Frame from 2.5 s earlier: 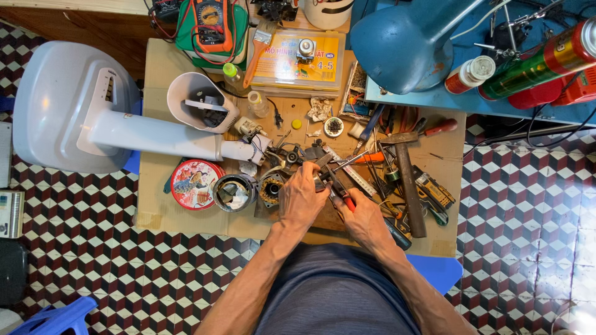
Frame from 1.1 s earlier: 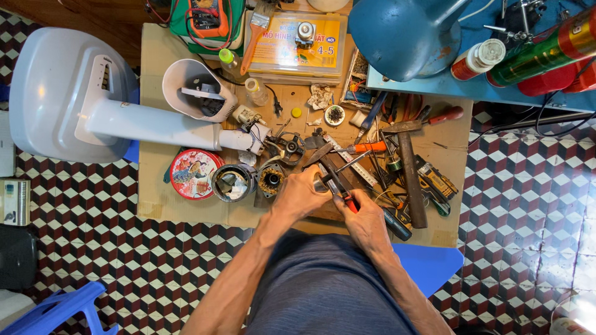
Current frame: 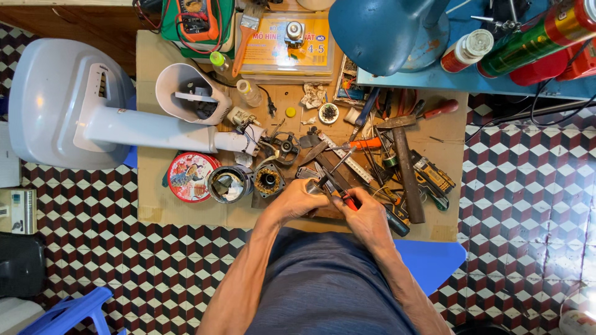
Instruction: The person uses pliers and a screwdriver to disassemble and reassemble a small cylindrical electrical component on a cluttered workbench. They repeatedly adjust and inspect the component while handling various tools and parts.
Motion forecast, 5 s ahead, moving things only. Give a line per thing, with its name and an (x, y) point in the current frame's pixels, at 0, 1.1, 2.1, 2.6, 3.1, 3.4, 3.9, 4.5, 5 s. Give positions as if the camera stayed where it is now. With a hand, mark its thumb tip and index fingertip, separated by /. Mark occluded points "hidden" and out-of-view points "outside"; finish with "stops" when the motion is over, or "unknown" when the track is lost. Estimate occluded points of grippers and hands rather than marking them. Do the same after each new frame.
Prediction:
metal motor rotor with shaft: (318, 184) (318, 187) (315, 185) (316, 183) (307, 177) (291, 173) (280, 180) (270, 160) (269, 151)
red-handled pliers: (343, 195) (346, 196) (347, 195) (343, 190) (342, 187) (353, 179) (341, 171) (353, 174) (353, 174)
left hand: (329, 200)/(328, 198) (329, 205)/(326, 206) (325, 198)/(322, 194) (322, 185)/(315, 172) (319, 180)/(309, 173) (296, 174)/(299, 173) (281, 182)/(284, 182) (256, 173)/(266, 158) (263, 163)/(261, 154)
right hand: (334, 200)/(345, 197) (337, 200)/(347, 196) (339, 201)/(349, 200) (335, 195)/(346, 193) (342, 197)/(347, 182) (348, 188)/(357, 192) (336, 177)/(345, 175) (289, 148)/(288, 155) (295, 154)/(298, 153)

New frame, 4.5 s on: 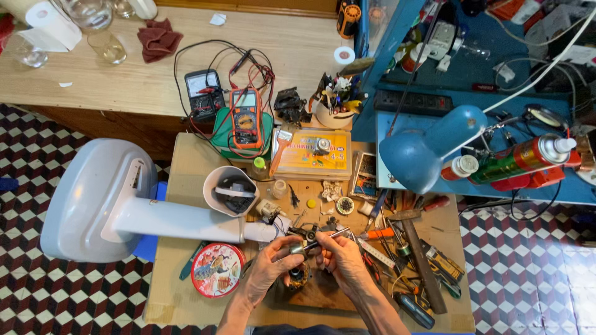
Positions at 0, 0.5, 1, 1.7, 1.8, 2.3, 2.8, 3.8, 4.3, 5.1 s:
metal motor rotor with shaft: (305, 246) (298, 236) (288, 228) (309, 243) (313, 248) (331, 260) (335, 263) (337, 263) (339, 270) (338, 277)
red-handled pliers: (371, 263) (371, 263) (371, 263) (381, 262) (395, 271) (365, 271) (360, 271) (362, 278) (356, 275) (359, 287)
left hand: (298, 259)/(300, 243) (297, 248)/(291, 239) (291, 233)/(291, 234) (312, 240)/(312, 238) (316, 244)/(317, 239) (332, 253)/(332, 251) (338, 256)/(338, 256) (344, 265)/(340, 263) (354, 279)/(343, 264) (346, 295)/(340, 290)
right hand: (322, 234)/(320, 240) (321, 238)/(321, 236) (364, 271)/(372, 259) (380, 276)/(374, 266) (389, 290)/(381, 278) (367, 283)/(365, 279) (364, 283)/(357, 268) (361, 289)/(360, 272) (354, 282)/(361, 280) (352, 291)/(353, 284)

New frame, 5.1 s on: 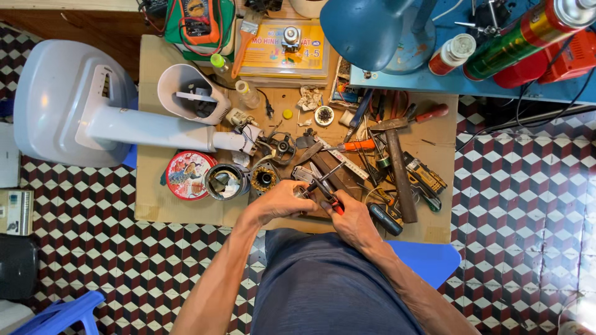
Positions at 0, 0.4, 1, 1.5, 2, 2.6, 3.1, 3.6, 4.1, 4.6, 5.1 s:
metal motor rotor with shaft: (307, 189) (312, 186) (313, 190) (311, 192) (315, 192) (320, 181) (319, 185) (321, 186) (319, 188) (313, 192) (319, 194)
red-handled pliers: (332, 201) (333, 195) (336, 198) (338, 202) (343, 199) (348, 192) (347, 193) (347, 193) stops
left hand: (313, 206)/(309, 202) (314, 192)/(306, 183) (319, 197)/(313, 191) (316, 208)/(318, 204) (323, 204)/(320, 197) (327, 187)/(315, 182) (321, 187)/(316, 181) (331, 197)/(321, 186) (323, 197)/(316, 191) (318, 205)/(315, 202) (326, 203)/(317, 196)
right hand: (323, 204)/(328, 199) (324, 200)/(333, 203) (330, 203)/(339, 208) (329, 206)/(339, 205) (334, 203)/(342, 204) (338, 196)/(349, 198) (336, 197)/(345, 200) (338, 197)/(343, 194) (334, 196)/(343, 204) (330, 201)/(343, 209) (334, 201)/(347, 210)

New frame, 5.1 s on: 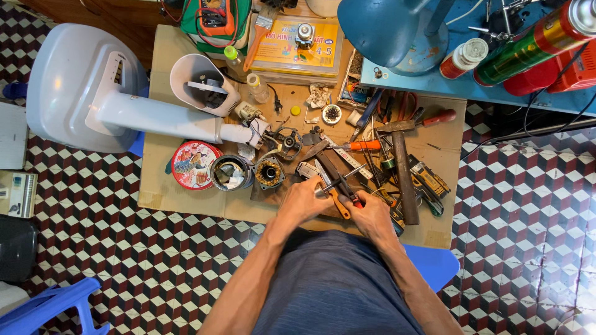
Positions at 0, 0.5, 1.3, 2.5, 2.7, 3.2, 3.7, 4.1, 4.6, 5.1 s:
metal motor rotor with shaft: (325, 190) (327, 191) (329, 193) (325, 190) (324, 190) (323, 187) (323, 182) (318, 178) (318, 166) (312, 165)
red-handled pliers: (351, 195) (353, 195) (356, 197) (354, 191) (354, 192) (353, 188) (356, 186) (353, 181) (357, 173) (347, 174)
left hand: (332, 199)/(322, 192) (333, 195)/(322, 187) (338, 204)/(331, 199) (333, 200)/(332, 201) (332, 201)/(327, 198) (331, 199)/(328, 198) (332, 189)/(325, 181) (329, 190)/(323, 181) (326, 179)/(323, 173) (318, 174)/(308, 161)
right hand: (339, 198)/(351, 208) (343, 197)/(353, 205) (345, 199)/(353, 204) (343, 193)/(351, 193) (343, 194)/(350, 192) (342, 191)/(352, 194) (344, 188)/(351, 189) (343, 184)/(351, 185) (346, 173)/(350, 171) (335, 173)/(342, 180)

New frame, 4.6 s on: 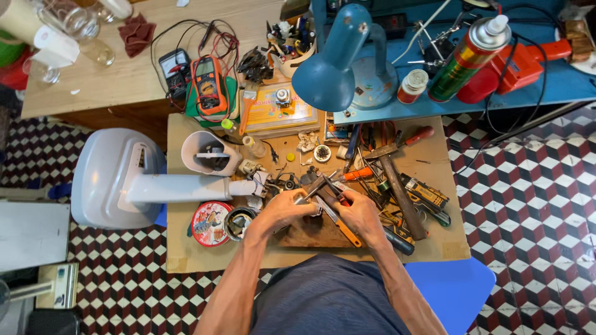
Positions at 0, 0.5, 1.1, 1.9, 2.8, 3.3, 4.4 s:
metal motor rotor with shaft: (305, 197) (301, 198) (299, 202) (290, 198) (240, 197) (202, 234) (282, 208)
red-handled pliers: (340, 196) (332, 200) (332, 204) (340, 212) (348, 246) (347, 224) (355, 218)
left hand: (315, 208)/(312, 203) (308, 205)/(297, 196) (302, 208)/(294, 201) (301, 204)/(296, 211) (249, 199)/(250, 204) (213, 232)/(215, 238) (295, 212)/(291, 217)
right hand: (331, 199)/(336, 197) (322, 201)/(332, 206) (321, 207)/(331, 211) (331, 219)/(339, 226) (343, 253)/(353, 260) (344, 232)/(355, 237) (360, 189)/(360, 181)

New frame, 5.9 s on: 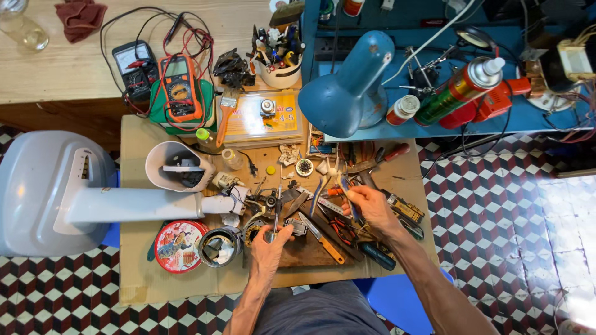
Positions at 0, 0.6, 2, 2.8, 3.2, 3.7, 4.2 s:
metal motor rotor with shaft: (274, 230) (307, 219) (315, 221) (306, 225) (307, 228) (305, 232) (297, 240)
blue-handled pliers: (349, 195) (356, 219) (348, 230) (339, 230) (335, 235) (332, 241) (328, 245)
left hand: (291, 227)/(286, 230) (320, 235)/(312, 227) (330, 236)/(319, 228) (320, 242)/(307, 231) (316, 244)/(304, 228) (303, 235)/(300, 227) (300, 262)/(298, 252)
right hand: (349, 190)/(344, 193) (348, 220)/(334, 217) (343, 244)/(350, 222) (332, 240)/(339, 230) (325, 248)/(335, 235) (323, 250)/(330, 246) (321, 255)/(329, 241)

